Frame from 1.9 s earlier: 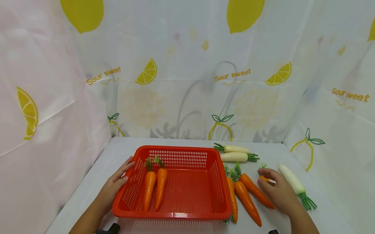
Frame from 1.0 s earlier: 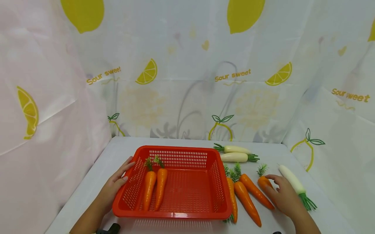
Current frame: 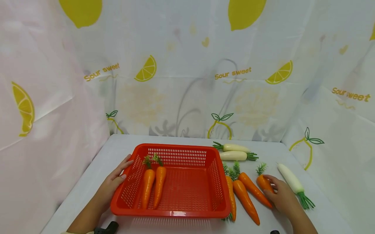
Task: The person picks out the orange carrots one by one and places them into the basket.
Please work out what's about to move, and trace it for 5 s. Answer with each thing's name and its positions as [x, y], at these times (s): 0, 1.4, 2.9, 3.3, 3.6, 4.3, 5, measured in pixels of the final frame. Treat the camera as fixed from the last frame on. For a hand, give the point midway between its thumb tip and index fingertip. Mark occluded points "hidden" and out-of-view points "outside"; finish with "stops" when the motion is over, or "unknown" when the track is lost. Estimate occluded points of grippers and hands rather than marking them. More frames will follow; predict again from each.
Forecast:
orange carrot: [267, 187] [269, 188] [230, 169] [219, 169] [214, 170] [205, 171] [198, 173]
right hand: [261, 183] [265, 175] [225, 155] [214, 157] [209, 157] [200, 158] [192, 160]

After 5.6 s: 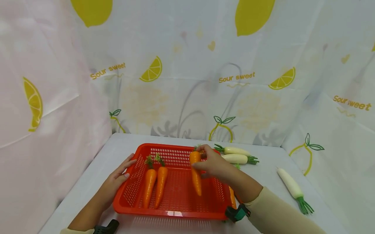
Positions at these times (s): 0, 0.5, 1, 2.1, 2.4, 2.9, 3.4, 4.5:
orange carrot: [196, 170] [190, 169] [185, 169] [176, 172] [175, 173] [173, 177] [172, 180] [170, 184]
right hand: [190, 158] [185, 157] [178, 157] [168, 162] [168, 163] [166, 168] [165, 171] [167, 177]

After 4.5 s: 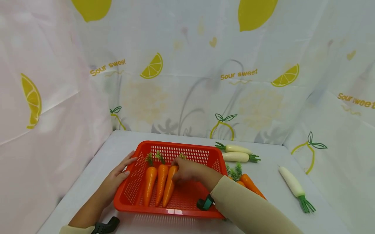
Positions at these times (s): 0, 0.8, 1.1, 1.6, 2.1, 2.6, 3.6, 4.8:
right hand: [168, 175] [166, 176] [166, 175] [169, 168] [170, 166] [179, 164] [203, 160] [223, 164]

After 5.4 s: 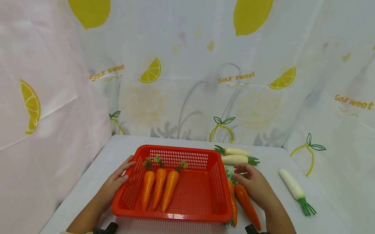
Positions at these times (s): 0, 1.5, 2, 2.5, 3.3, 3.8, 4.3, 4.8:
right hand: [231, 171] [242, 180] [248, 183] [245, 190] [246, 189] stops

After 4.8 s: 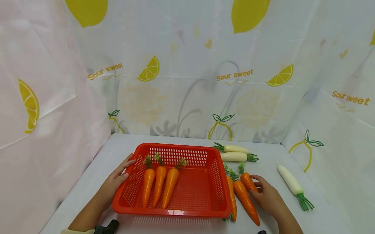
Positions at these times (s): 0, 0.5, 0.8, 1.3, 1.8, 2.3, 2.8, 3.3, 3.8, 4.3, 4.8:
dark orange carrot: [252, 187] [251, 186] [251, 187] [249, 186] [248, 185] [246, 184] [243, 182] [239, 179] [234, 177] [232, 173] [227, 168]
right hand: [246, 184] [246, 183] [246, 182] [244, 180] [243, 179] [240, 178] [239, 175] [235, 171] [231, 167] [229, 161] [224, 157]

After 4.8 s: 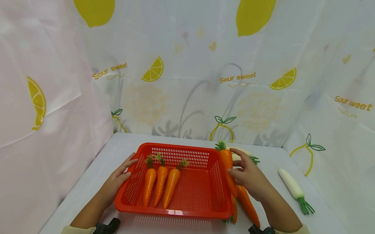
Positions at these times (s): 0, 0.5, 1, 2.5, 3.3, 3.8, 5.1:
dark orange carrot: [229, 170] [222, 167] [216, 167] [196, 164] [188, 168] [188, 172] [181, 182]
right hand: [226, 159] [218, 156] [210, 156] [188, 157] [182, 161] [180, 166] [173, 176]

